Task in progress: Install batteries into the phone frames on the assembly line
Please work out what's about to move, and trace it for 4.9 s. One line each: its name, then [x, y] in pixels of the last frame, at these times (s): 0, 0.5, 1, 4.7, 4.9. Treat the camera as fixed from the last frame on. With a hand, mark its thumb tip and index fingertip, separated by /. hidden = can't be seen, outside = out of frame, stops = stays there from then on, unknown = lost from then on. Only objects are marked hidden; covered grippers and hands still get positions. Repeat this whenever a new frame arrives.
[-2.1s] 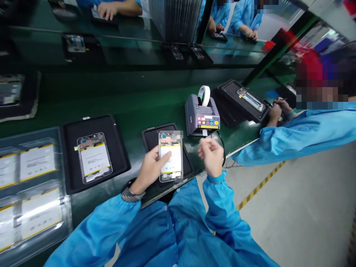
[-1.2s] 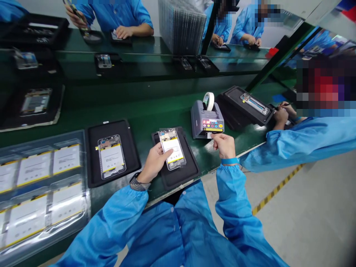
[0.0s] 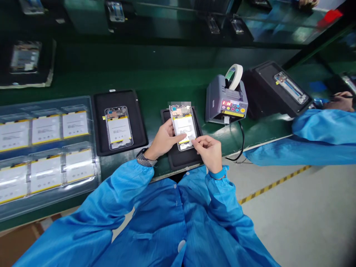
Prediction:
phone frame with white battery: [183, 127] [182, 126] [182, 126] [136, 57] [136, 57]
right hand: [191, 140]/[195, 144] [191, 139]/[194, 143] [194, 136]/[198, 132] [314, 110]/[310, 117] unknown

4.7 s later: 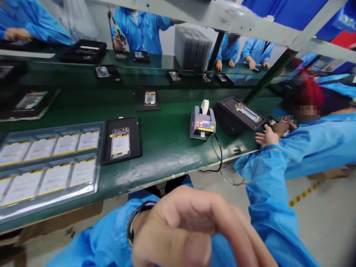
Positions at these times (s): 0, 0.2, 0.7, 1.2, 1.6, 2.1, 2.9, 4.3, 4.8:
phone frame with yellow tab: [248, 113] [248, 113] [217, 137] [193, 156] [179, 156] [175, 161] [171, 162] [179, 163] [180, 164]
black tray: [243, 113] [243, 113] [213, 136] [184, 158] [168, 157] [164, 158] stops
white battery with yellow edges: hidden hidden hidden hidden [55, 184] [125, 163] [169, 157] [167, 149] [167, 150]
left hand: [205, 260]/outside [206, 251]/[215, 250] [35, 175]/[35, 180] [40, 183]/[15, 195] [62, 177]/[40, 189] [124, 157]/[113, 151] [167, 156]/[161, 154] [169, 146]/[168, 146] [169, 147]/[169, 146]

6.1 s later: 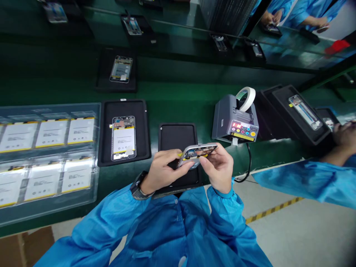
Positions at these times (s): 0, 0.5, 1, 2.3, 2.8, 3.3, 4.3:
phone frame with yellow tab: [196, 156] [200, 159] [201, 161] [192, 162] [188, 162] [182, 155] [180, 146]
white battery with yellow edges: [192, 160] hidden hidden [191, 167] [186, 168] [182, 157] [180, 149]
left hand: [193, 162]/[184, 165] [194, 164]/[188, 166] [193, 166]/[194, 165] [196, 162]/[195, 151] [194, 157]/[191, 154] [189, 144]/[186, 145] [183, 143]/[182, 137]
right hand: [199, 157]/[200, 152] [201, 161]/[203, 157] [201, 163]/[203, 159] [202, 154]/[203, 139] [194, 158]/[199, 140] [242, 147]/[240, 152] [238, 143]/[240, 146]

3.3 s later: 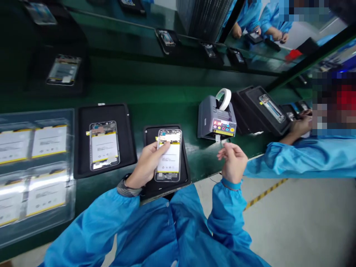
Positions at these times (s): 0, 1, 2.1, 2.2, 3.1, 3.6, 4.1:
phone frame with yellow tab: [169, 155] [165, 148] [166, 143] [166, 143] [166, 144] [170, 147] [165, 153]
white battery with yellow edges: [169, 157] [165, 150] [167, 145] [167, 145] [167, 146] [170, 148] [165, 155]
small piece of white tape: [217, 138] [218, 138] [175, 156] [175, 156] [175, 155] hidden hidden
left hand: [174, 143]/[172, 145] [168, 143]/[168, 138] [169, 147]/[167, 135] [169, 147]/[167, 135] [169, 148]/[167, 135] [173, 151]/[171, 139] [165, 165]/[145, 141]
right hand: [223, 142]/[222, 147] [220, 138]/[222, 141] [177, 156]/[179, 159] [176, 156]/[179, 159] [175, 157]/[186, 147] [175, 152]/[177, 155] [200, 163]/[199, 161]

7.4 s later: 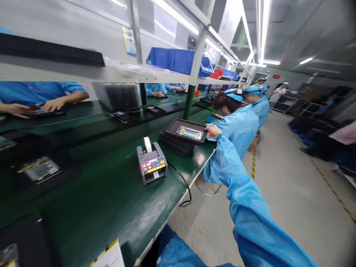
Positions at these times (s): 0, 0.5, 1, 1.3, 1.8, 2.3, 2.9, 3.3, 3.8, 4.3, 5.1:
phone frame with yellow tab: [190, 133] [166, 154] [94, 260] [98, 258] [103, 249] [93, 255] [99, 257] [96, 265] stops
black tray: [186, 131] [164, 151] [87, 252] [89, 251] [87, 247] stops
white battery with yellow edges: hidden outside outside [91, 264] [95, 263] [104, 252] [110, 260] outside outside stops
right hand: [204, 125]/[205, 128] [191, 167]/[191, 163] [135, 241]/[143, 225] [123, 238]/[126, 236] [123, 230]/[121, 229] [113, 241]/[119, 234] [107, 234]/[111, 230] [109, 244]/[113, 239] [112, 246]/[117, 242] [111, 256]/[113, 249] [117, 260]/[116, 254]

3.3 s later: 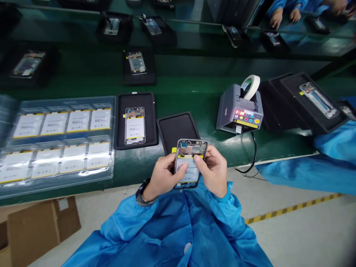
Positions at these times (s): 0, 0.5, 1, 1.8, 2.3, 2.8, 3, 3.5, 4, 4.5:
phone frame with yellow tab: [189, 163] [191, 167] [190, 165] [195, 169] [196, 168] [187, 136] [187, 135] [184, 133] [184, 131] [182, 130]
white battery with yellow edges: [187, 169] [190, 172] [189, 172] [192, 175] [193, 174] [186, 138] [186, 137] [184, 135] [185, 133] [185, 132]
small piece of white tape: hidden hidden hidden [240, 129] [240, 129] [240, 129] [240, 129] [239, 130] [196, 146] [191, 143]
left hand: [188, 165]/[189, 160] [189, 169]/[190, 167] [187, 169]/[187, 169] [190, 174]/[183, 179] [187, 173]/[190, 170] [190, 135]/[186, 133] [190, 137]/[185, 134] [184, 131]/[185, 128] [184, 130]/[186, 125] [183, 129]/[185, 125]
right hand: [194, 155]/[194, 153] [197, 159]/[197, 157] [194, 164]/[196, 161] [198, 171]/[200, 168] [196, 167]/[198, 166] [252, 139]/[248, 147] [248, 130]/[245, 138] [241, 126]/[242, 135] [197, 147]/[198, 150] [191, 144]/[193, 147]

